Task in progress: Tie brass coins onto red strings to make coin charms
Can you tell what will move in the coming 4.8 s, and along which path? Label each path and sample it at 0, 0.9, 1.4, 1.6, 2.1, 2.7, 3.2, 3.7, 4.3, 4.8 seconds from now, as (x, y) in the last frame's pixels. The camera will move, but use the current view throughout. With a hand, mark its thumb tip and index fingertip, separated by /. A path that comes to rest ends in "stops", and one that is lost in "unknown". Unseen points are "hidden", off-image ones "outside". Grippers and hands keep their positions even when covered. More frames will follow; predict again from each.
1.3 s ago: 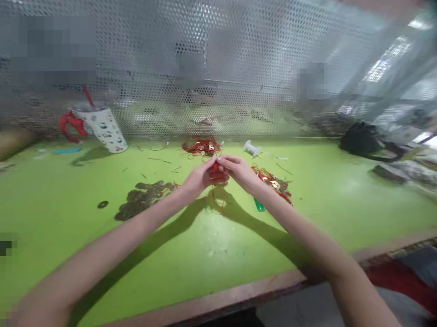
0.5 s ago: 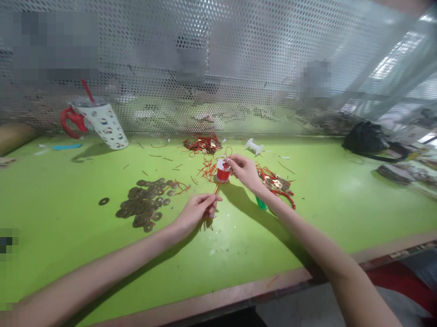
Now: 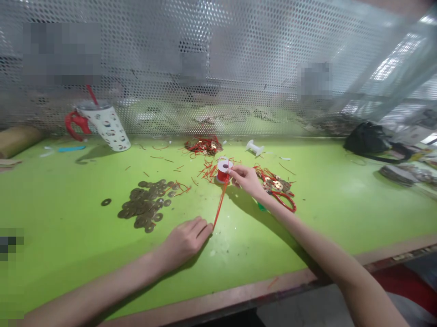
knotted red string bundle: (220, 205) (218, 201) (218, 201) (216, 202) (214, 208) (217, 212) (216, 214) (218, 217) (217, 221) (215, 217)
left hand: (211, 233)/(213, 232) (219, 182)/(221, 190) (221, 187)/(220, 194) (220, 190)/(221, 198) (211, 231)/(213, 233) (221, 247)/(225, 228) (218, 264)/(224, 240) (218, 269)/(227, 249) (217, 264)/(228, 240) (196, 216)/(203, 212)
right hand: (227, 171)/(227, 176) (217, 176)/(217, 183) (217, 176)/(220, 183) (217, 177)/(221, 185) (214, 190)/(214, 195) (214, 192)/(213, 186) (214, 189)/(213, 191) (213, 192)/(215, 188) (174, 190)/(177, 187) (179, 191)/(179, 190)

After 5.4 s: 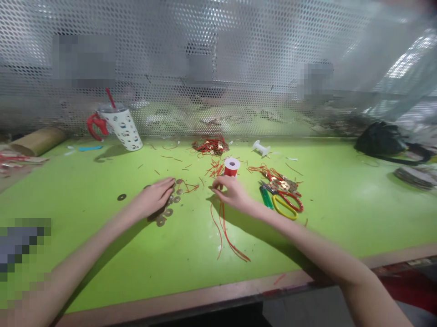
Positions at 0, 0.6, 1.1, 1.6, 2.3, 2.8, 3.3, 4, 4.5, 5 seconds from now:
brass coin with hole: (214, 188) (242, 193) (251, 191) (251, 191) (251, 191) (251, 191) (251, 191) (251, 191) (252, 189) (248, 191)
brass coin with hole: hidden hidden (220, 206) (242, 192) stops
brass coin with hole: hidden hidden hidden hidden hidden hidden (219, 192) (243, 194) (246, 193) (243, 196)
left hand: (173, 189)/(177, 184) (163, 194)/(171, 193) (206, 212)/(219, 208) (179, 191)/(180, 185) (161, 199)/(166, 193) (152, 200)/(164, 195) (217, 192)/(217, 192) (236, 194)/(240, 196) (241, 192)/(247, 193) (227, 200)/(233, 198)
right hand: (214, 190)/(213, 191) (245, 196)/(241, 196) (226, 205)/(220, 204) (244, 192)/(241, 195) (247, 189)/(245, 191) (249, 187)/(246, 189) (239, 192)/(235, 193) (254, 187)/(249, 186) (254, 187)/(251, 185) (250, 188)/(247, 188)

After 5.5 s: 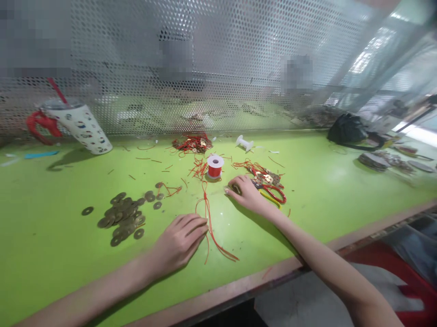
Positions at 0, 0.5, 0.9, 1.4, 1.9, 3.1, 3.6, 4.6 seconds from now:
brass coin with hole: (227, 192) (228, 189) (215, 197) (212, 201) (215, 204) (215, 204) (214, 205) (214, 213)
left hand: (203, 235)/(210, 230) (202, 241)/(208, 239) (200, 210)/(203, 209) (204, 218)/(208, 219) unknown
right hand: (227, 190)/(230, 189) (228, 188)/(229, 187) (218, 194)/(215, 196) (211, 204)/(209, 205) (216, 203)/(215, 206) (216, 201)/(215, 204) (216, 201)/(215, 205) (213, 210)/(214, 214)

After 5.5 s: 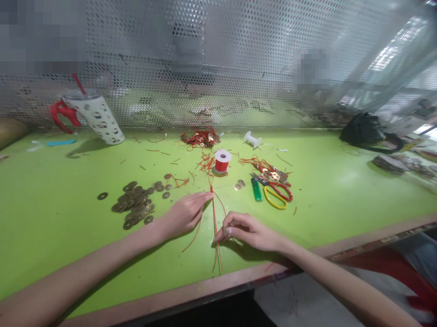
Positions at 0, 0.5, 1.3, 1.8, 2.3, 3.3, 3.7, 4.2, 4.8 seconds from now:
knotted red string bundle: (214, 214) (216, 212) (214, 209) (215, 207) (217, 200) stops
brass coin with hole: (227, 233) (230, 227) (231, 222) (233, 217) (227, 193) (225, 191) (222, 198) stops
left hand: (203, 207)/(216, 198) (212, 226)/(223, 219) (219, 225)/(222, 227) (218, 228)/(226, 224) (221, 204)/(221, 203) (222, 201)/(221, 200) (225, 205)/(223, 205) (225, 202)/(222, 203) (226, 213)/(224, 201)
right hand: (226, 230)/(224, 235) (230, 226)/(228, 230) (231, 219)/(231, 225) (234, 215)/(232, 219) (226, 193)/(224, 195) (227, 192)/(221, 187) (224, 197)/(222, 197) (222, 199)/(218, 200) (224, 194)/(223, 198)

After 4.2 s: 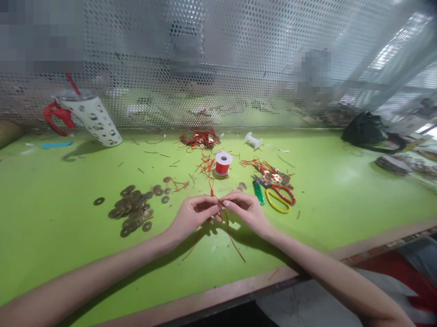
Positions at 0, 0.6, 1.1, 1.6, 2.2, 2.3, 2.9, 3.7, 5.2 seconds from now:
knotted red string bundle: (218, 204) (219, 203) (218, 205) (214, 212) (213, 213) (213, 213) (214, 217) (213, 211) (215, 204)
brass coin with hole: (222, 203) (223, 202) (216, 215) (213, 198) stops
left hand: (226, 207)/(224, 208) (227, 218)/(225, 205) (220, 221)/(222, 221) (213, 204)/(217, 201) (208, 200)/(215, 199) (209, 205)/(215, 204) (209, 214)/(215, 211) (214, 247)/(206, 252) (217, 213)/(220, 215)
right hand: (224, 203)/(220, 204) (226, 198)/(225, 202) (230, 202)/(228, 209) (218, 234)/(221, 238) (216, 260)/(215, 258) (218, 254)/(218, 257) (219, 214)/(216, 214) (225, 220)/(226, 219) (227, 211)/(225, 206)

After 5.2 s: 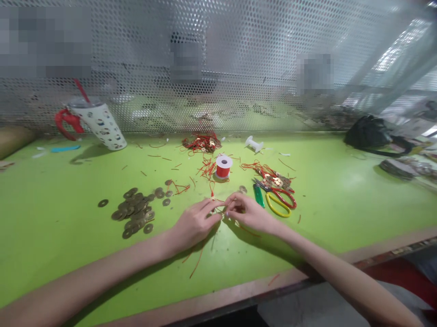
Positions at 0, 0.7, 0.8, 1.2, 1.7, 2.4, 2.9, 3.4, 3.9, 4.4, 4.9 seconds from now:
left hand: (217, 217)/(221, 218) (217, 208)/(218, 209) (215, 206)/(217, 207) (214, 207)/(215, 207) (213, 202)/(215, 207) (220, 199)/(221, 206) (220, 199)/(220, 204) (219, 203)/(220, 205) (212, 219)/(216, 215) (220, 241)/(225, 235) (221, 246)/(228, 236)
right hand: (227, 214)/(226, 209) (231, 226)/(227, 216) (233, 227)/(230, 221) (225, 214)/(222, 218) (225, 212)/(222, 215) (228, 209)/(222, 213) (229, 209)/(223, 212) (219, 202)/(217, 203) (232, 181)/(228, 188) (226, 179)/(223, 184) (218, 187)/(212, 187)

